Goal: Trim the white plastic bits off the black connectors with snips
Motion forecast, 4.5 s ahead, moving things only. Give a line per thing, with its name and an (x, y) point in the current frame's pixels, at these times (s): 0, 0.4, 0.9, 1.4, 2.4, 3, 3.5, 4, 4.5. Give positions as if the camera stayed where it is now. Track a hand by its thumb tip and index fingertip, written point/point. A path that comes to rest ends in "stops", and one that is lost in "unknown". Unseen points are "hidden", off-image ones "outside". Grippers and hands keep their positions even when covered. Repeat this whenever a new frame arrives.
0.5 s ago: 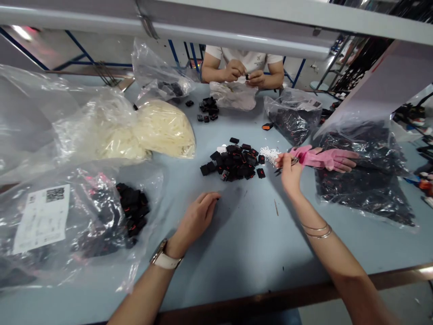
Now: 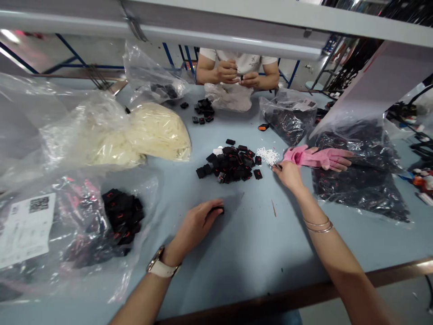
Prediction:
metal thread snips: (278, 167) (275, 167) (273, 167) (238, 202) (233, 206) (232, 205) (242, 199) (237, 209) (236, 208)
left hand: (219, 209)/(222, 205) (221, 213)/(222, 204) (219, 211)/(221, 197) (222, 211)/(220, 211) stops
right hand: (274, 168)/(276, 171) (275, 168)/(270, 168) (272, 169)/(270, 166) (226, 206)/(226, 210) (225, 210)/(221, 213) (223, 211)/(223, 211) (247, 181)/(235, 194) (235, 201)/(228, 209) (231, 201)/(227, 210)

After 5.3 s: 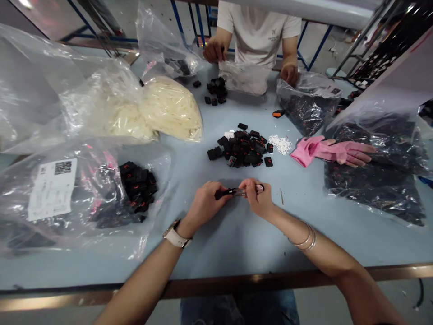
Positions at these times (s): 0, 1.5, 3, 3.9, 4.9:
metal thread snips: (248, 190) (246, 193) (256, 181) (272, 162) (277, 154)
black plastic connector: (225, 193) (225, 193) (217, 176) hidden hidden
black plastic connector: (269, 162) (269, 162) (269, 162) (269, 163) (229, 193)
left hand: (229, 194)/(226, 195) (229, 194)/(226, 195) (219, 178)/(213, 183) (229, 195)/(231, 192) (226, 194)/(232, 191)
right hand: (247, 181)/(238, 190) (242, 185)/(236, 193) (260, 170)/(250, 182) (269, 164)/(272, 165) (273, 155)/(275, 159)

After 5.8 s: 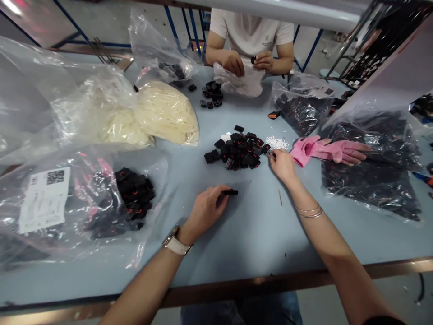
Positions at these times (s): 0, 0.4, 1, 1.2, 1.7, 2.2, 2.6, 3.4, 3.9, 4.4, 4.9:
metal thread snips: (273, 155) (275, 153) (274, 156) (278, 152) (268, 159) (274, 154) (269, 158) (239, 188) (238, 191) (241, 189) (242, 189)
right hand: (271, 156)/(270, 156) (272, 155)/(274, 158) (271, 157)/(271, 161) (273, 153)/(274, 158) (268, 160)/(268, 162) (269, 158)/(270, 161) (266, 159)/(266, 164) (235, 189)/(230, 190) (235, 191)/(228, 192) (236, 190)/(229, 190) (240, 189)/(230, 190)

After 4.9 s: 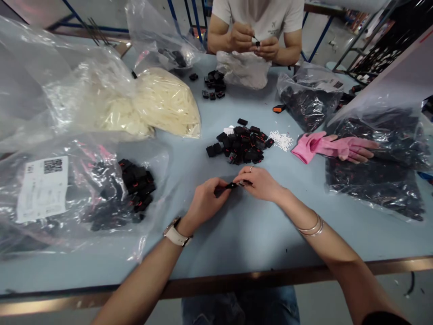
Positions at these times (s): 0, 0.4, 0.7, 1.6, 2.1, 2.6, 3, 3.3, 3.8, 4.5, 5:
metal thread snips: (245, 183) (245, 179) (245, 179) (235, 194) (252, 183) (249, 184) (249, 185) (246, 187) (248, 184) (257, 175) (258, 174)
black plastic connector: (225, 188) (226, 187) (226, 187) (221, 190) (227, 187) (226, 187) (226, 187) (224, 189) (225, 187) (230, 182) (152, 168)
left hand: (228, 189)/(228, 189) (228, 189)/(229, 188) (228, 189)/(228, 188) (226, 190)/(227, 190) (227, 190)/(227, 190) (227, 189)/(227, 189) (227, 189)/(227, 189) (227, 190)/(228, 189) (227, 189)/(227, 188) (227, 187)/(227, 182) (171, 167)/(177, 158)
right hand: (242, 184)/(232, 184) (238, 183)/(229, 181) (236, 186)/(229, 176) (236, 186)/(229, 189) (250, 172)/(240, 184) (246, 176)/(238, 186) (243, 177)/(239, 187) (235, 180)/(236, 190) (244, 175)/(239, 185) (261, 161)/(249, 176) (260, 159)/(251, 176)

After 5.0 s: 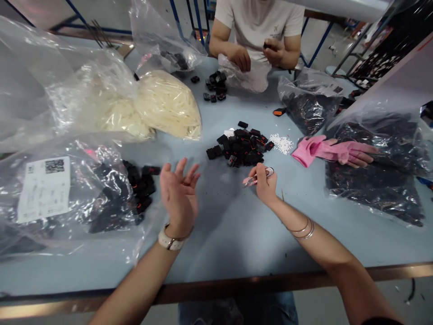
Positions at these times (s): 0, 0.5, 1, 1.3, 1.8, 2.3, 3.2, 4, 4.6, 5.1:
metal thread snips: (258, 178) (255, 163) (241, 183) (293, 146) (289, 151) (272, 163) (274, 162) (268, 167) (272, 163) (270, 164)
black plastic connector: (251, 160) (251, 160) (227, 189) stops
left hand: (171, 170)/(176, 161) (229, 193)/(233, 189) (228, 192)/(229, 190) stops
right hand: (259, 163)/(251, 179) (252, 162)/(250, 155) (232, 188)/(231, 184) (286, 146)/(284, 147) (284, 154)/(286, 154) (271, 168)/(271, 171) (273, 167)/(271, 171) (267, 170)/(269, 173) (274, 168)/(273, 171) (271, 170)/(273, 173)

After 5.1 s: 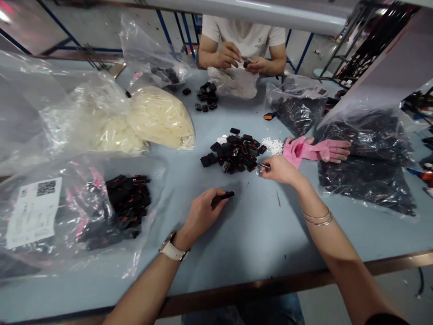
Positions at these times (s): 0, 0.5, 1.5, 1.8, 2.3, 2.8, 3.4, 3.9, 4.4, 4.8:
metal thread snips: (264, 166) (236, 194) (229, 200) (236, 189) (233, 193) (234, 189) (230, 195) (237, 187) stops
right hand: (265, 172)/(267, 175) (237, 195)/(233, 196) (229, 197)/(228, 197) (234, 190)/(230, 195) (228, 195)/(226, 196) (230, 192)/(232, 196) (230, 195)/(225, 196) (229, 188)/(224, 189) (229, 190)/(225, 189) (227, 192)/(228, 189)

